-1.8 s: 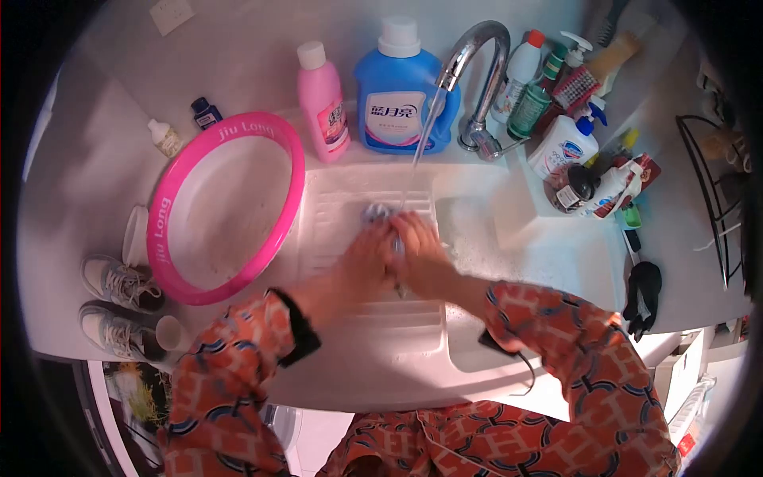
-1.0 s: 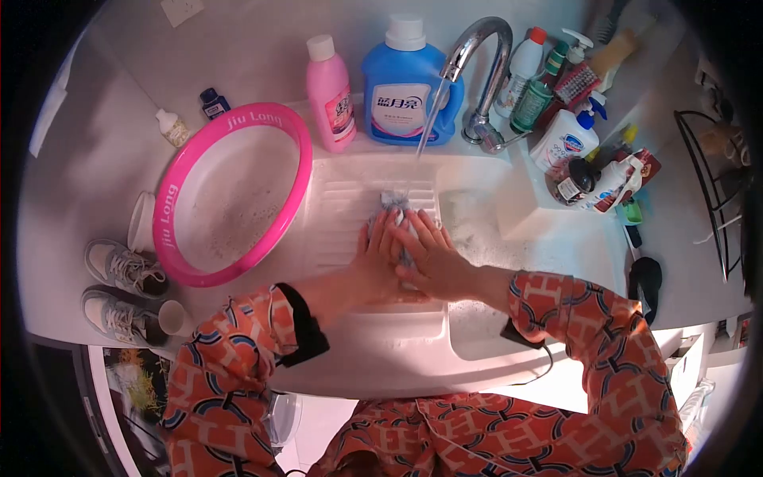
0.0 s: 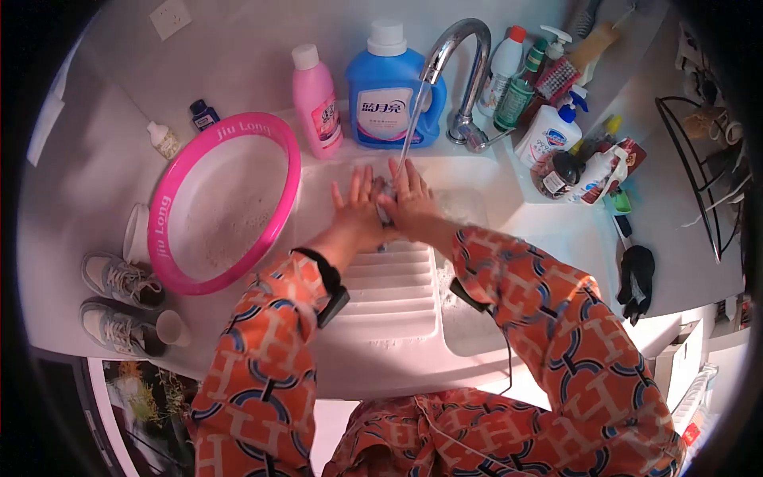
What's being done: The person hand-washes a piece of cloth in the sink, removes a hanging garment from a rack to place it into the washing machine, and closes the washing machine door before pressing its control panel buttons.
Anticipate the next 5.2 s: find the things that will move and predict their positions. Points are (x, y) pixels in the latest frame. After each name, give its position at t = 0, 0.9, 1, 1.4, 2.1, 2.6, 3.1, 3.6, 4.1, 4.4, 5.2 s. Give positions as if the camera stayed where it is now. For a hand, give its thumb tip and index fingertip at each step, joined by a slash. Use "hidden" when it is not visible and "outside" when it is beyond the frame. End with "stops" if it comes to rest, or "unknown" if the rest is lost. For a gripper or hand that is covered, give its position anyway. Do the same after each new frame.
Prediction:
blue and white patterned cloth: (383, 209) (387, 209) (391, 211) (390, 217) (384, 229) (386, 227) (382, 231) (377, 212) (390, 228) (387, 213) (407, 216)
grey and white patterned cloth: hidden hidden hidden (397, 219) hidden hidden hidden hidden (413, 226) (415, 212) (522, 188)
left hand: (403, 232)/(380, 181) (400, 236)/(387, 201) (404, 234)/(391, 214) (391, 243)/(380, 203) (399, 255)/(384, 213) (397, 258)/(381, 209) (394, 245)/(379, 193) (390, 235)/(374, 191) (382, 252)/(370, 212) (395, 220)/(377, 191) (429, 149)/(401, 166)
right hand: (379, 204)/(386, 168) (378, 210)/(395, 176) (385, 205)/(401, 188) (397, 244)/(406, 204) (389, 243)/(384, 201) (387, 246)/(378, 209) (381, 233)/(379, 189) (379, 226)/(377, 184) (481, 152)/(484, 143) (455, 203)/(463, 160) (520, 151)/(505, 150)

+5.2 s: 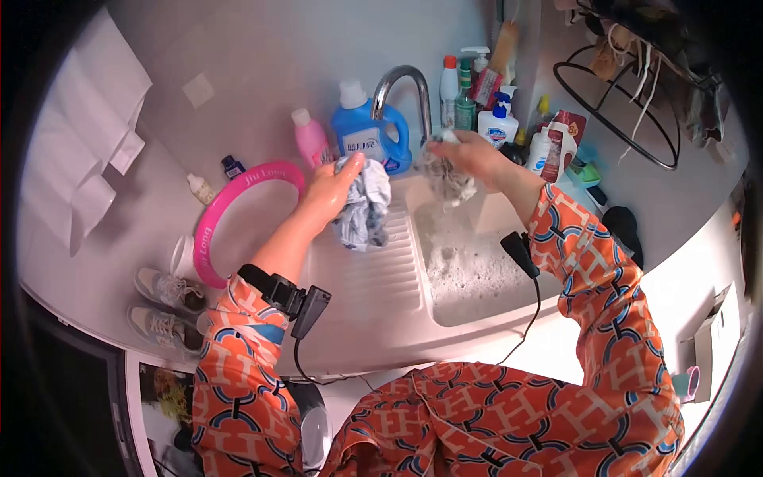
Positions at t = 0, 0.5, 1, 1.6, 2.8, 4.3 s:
blue and white patterned cloth: (362, 203) (392, 175) (418, 165) (453, 222) (453, 230) hidden
grey and white patterned cloth: (447, 171) (442, 175) (446, 190) (462, 233) (458, 240) hidden
left hand: (361, 156)/(358, 175) (397, 109)/(372, 127) (371, 143)/(382, 157) (432, 177)/(462, 197) (439, 217)/(441, 206) (286, 469)/(264, 467)
right hand: (431, 144)/(431, 149) (429, 135)/(435, 131) (423, 151)/(422, 123) (472, 181)/(460, 187) (456, 205)/(457, 200) (360, 409)/(362, 411)

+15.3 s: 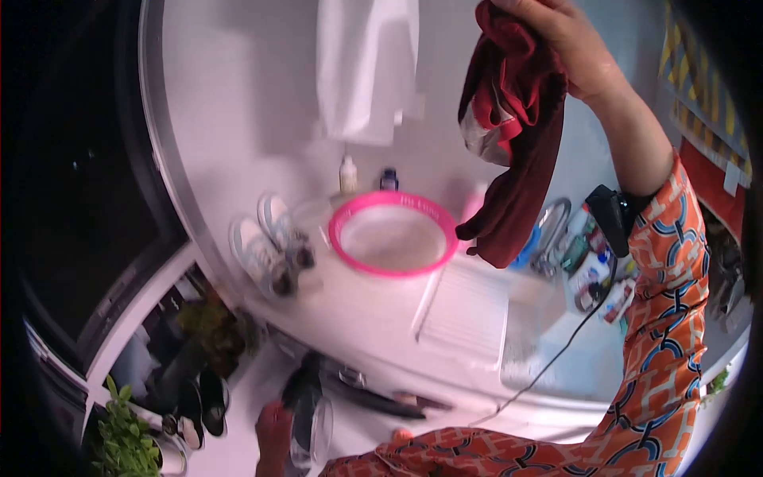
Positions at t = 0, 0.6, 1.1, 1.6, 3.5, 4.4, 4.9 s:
dark red garment: (513, 125) (348, 444) (349, 456) (374, 361) hidden hidden hidden
white short-sleeved shirt: (367, 54) hidden hidden hidden hidden outside outside
left hand: (294, 424)/(280, 409) (336, 443)/(343, 434) (339, 456)/(329, 451) outside unknown
right hand: (530, 1)/(518, 10) (358, 432)/(361, 424) (348, 446)/(347, 454) (373, 354)/(374, 356) unknown

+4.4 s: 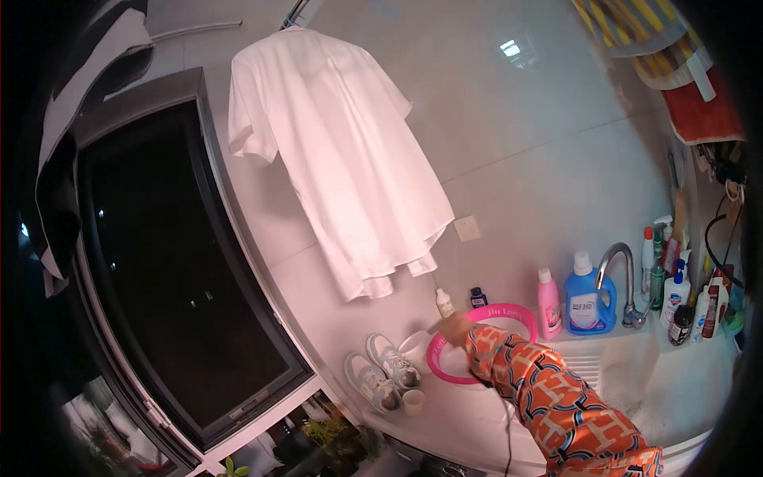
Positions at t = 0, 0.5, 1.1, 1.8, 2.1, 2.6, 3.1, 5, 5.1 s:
white short-sleeved shirt: (346, 161) (353, 162) (361, 163) (367, 158) (363, 173) (351, 179) (371, 167) stops

